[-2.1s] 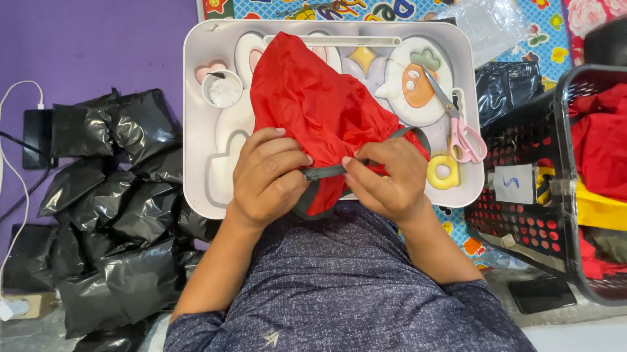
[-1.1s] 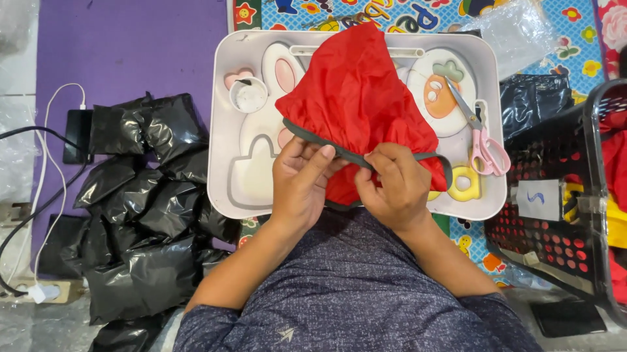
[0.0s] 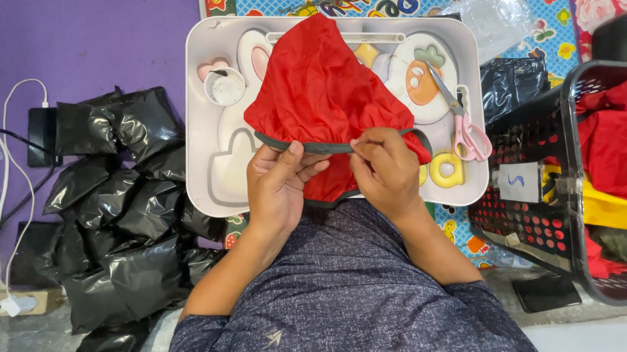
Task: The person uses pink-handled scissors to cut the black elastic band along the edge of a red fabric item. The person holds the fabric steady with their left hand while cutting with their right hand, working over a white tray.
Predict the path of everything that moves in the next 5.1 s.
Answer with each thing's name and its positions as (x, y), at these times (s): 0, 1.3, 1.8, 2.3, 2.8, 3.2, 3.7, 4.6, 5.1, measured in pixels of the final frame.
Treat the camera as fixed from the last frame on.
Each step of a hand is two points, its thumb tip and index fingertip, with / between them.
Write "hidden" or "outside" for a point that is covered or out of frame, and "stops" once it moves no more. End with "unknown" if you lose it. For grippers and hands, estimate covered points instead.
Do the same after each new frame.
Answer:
red underwear with dark trim: (325, 100) (336, 106) (335, 105) (336, 105) (335, 106) (336, 105) (333, 104) (334, 105) (342, 115)
left hand: (294, 145)/(299, 142) (322, 147)/(330, 155) (334, 149)/(333, 157) (330, 150)/(336, 159) (327, 149)/(333, 158) (342, 161)/(338, 159) (327, 150)/(333, 149) (317, 149)/(337, 159) (321, 157)/(328, 142)
right hand: (355, 141)/(353, 146) (348, 152)/(342, 152) (342, 146)/(338, 152) (342, 152)/(341, 153) (360, 143)/(355, 141) (343, 156)/(342, 148) (342, 158)/(345, 156) (340, 163)/(340, 165) (478, 118)/(484, 110)

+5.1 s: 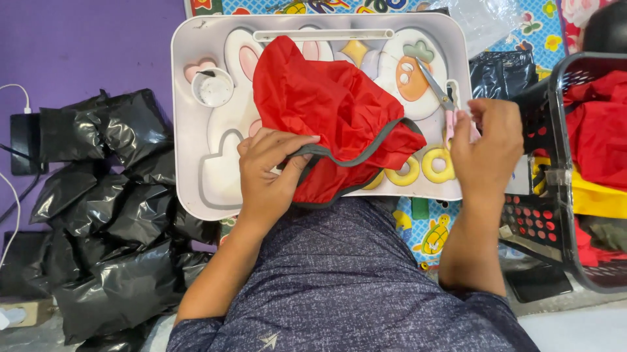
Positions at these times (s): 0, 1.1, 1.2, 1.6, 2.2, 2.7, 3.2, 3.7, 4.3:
red underwear with dark trim: (331, 115) (315, 120) (313, 120) (307, 120) (306, 121) (304, 122) (303, 122) (302, 124) (296, 127)
pink-handled scissors: (448, 105) (388, 156) (377, 161) (359, 178) (362, 179) (371, 170) (356, 184) (357, 180) (385, 157)
left hand: (312, 158)/(318, 143) (298, 143)/(309, 140) (296, 145)/(307, 141) (292, 149)/(304, 145) (291, 156)/(307, 152) (288, 155)/(304, 151) (289, 160)/(303, 156) (286, 163)/(301, 159) (275, 147)/(281, 144)
right hand: (464, 115)/(469, 108) (401, 206)/(404, 170) (392, 207)/(394, 175) (402, 204)/(391, 179) (413, 198)/(394, 180) (408, 193)/(396, 178) (406, 201)/(391, 190) (405, 195)/(394, 188) (414, 188)/(418, 171)

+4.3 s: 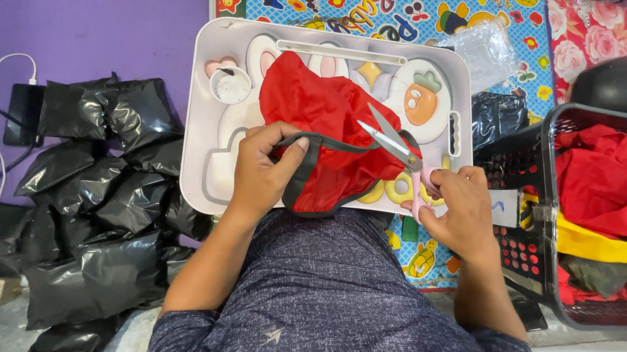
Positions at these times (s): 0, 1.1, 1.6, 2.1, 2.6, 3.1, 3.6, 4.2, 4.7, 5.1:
pink-handled scissors: (413, 162) (399, 167) (398, 170) (415, 167) (386, 175) (398, 168) stops
left hand: (305, 143)/(310, 142) (317, 154)/(319, 159) (312, 164)/(313, 164) (313, 155)/(317, 159) (314, 150)/(321, 148) (314, 153)/(320, 158) (314, 164)/(315, 160) (317, 155)/(321, 160) (315, 169)/(319, 161) (315, 171)/(316, 166)
right hand: (418, 202)/(426, 186) (418, 193)/(430, 176) (425, 195)/(429, 182) (426, 195)/(433, 182) (399, 202)/(406, 191) (414, 192)/(426, 176) (426, 188)/(432, 176) (421, 192)/(429, 182) (425, 191)/(431, 179) (427, 190)/(433, 177)

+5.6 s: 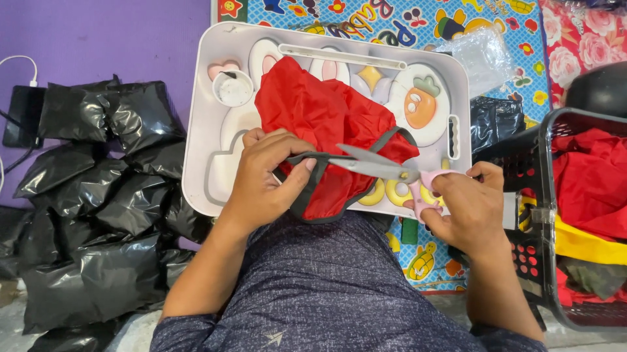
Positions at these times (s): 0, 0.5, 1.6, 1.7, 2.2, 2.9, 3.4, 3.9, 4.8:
pink-handled scissors: (406, 174) (392, 172) (396, 167) (397, 167) (432, 155) (393, 181) (393, 182) (391, 182) (397, 173)
left hand: (312, 157)/(319, 158) (311, 160)/(319, 162) (309, 171)/(315, 165) (309, 172)/(317, 164) (307, 164)/(314, 153) (306, 144)/(304, 160) (303, 146)/(304, 160) (308, 148)/(303, 162) (310, 145)/(312, 139)
right hand: (421, 191)/(429, 182) (410, 190)/(421, 177) (426, 184)/(432, 172) (428, 185)/(432, 171) (423, 190)/(442, 176) (412, 206)/(415, 197) stops

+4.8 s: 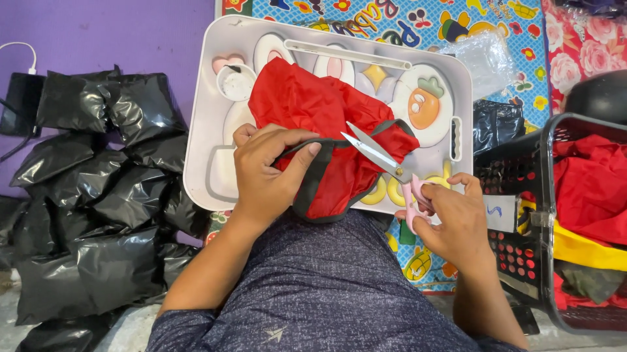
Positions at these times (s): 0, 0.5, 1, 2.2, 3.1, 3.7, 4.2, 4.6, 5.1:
red underwear with dark trim: (328, 127) (327, 127) (329, 126) (341, 131) (342, 133) (340, 132) stops
pink-handled scissors: (401, 173) (399, 172) (388, 177) (375, 185) (382, 183) (374, 186) (372, 186) (372, 186) (383, 185)
left hand: (316, 142)/(319, 136) (308, 143)/(315, 134) (302, 136)/(308, 138) (306, 137)/(313, 135) (317, 144)/(323, 132) (319, 142)/(319, 137) (315, 145)/(313, 135) (316, 146)/(313, 136) (312, 140)/(314, 137)
right hand: (414, 207)/(418, 193) (413, 209)/(416, 193) (404, 210)/(408, 196) (386, 221)/(389, 206) (396, 219)/(403, 201) (384, 227)/(388, 207) (375, 234)/(391, 227) (375, 236)/(393, 232) (397, 229)/(394, 211)

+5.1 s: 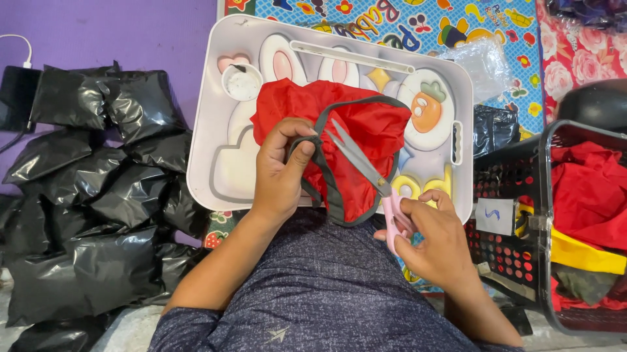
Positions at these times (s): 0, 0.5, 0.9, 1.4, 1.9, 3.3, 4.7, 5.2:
red underwear with dark trim: (340, 132) (340, 132) (340, 131) (342, 129) (353, 123) (349, 99) (331, 91) (331, 93)
pink-handled scissors: (383, 186) (368, 185) (370, 182) (411, 155) (426, 107) (398, 147) (384, 174) (387, 175)
left hand: (316, 140)/(317, 137) (317, 140)/(318, 137) (316, 140)/(317, 138) (331, 149)/(333, 140) (366, 159)/(367, 160) (332, 127)/(339, 119) (321, 129)/(336, 106) (319, 129)/(332, 108)
right hand: (396, 230)/(393, 212) (375, 227)/(382, 211) (379, 223)/(383, 207) (382, 199)/(393, 184) (381, 138)/(392, 137) (372, 196)/(380, 181) (386, 204)/(392, 198) (383, 204)/(396, 196)

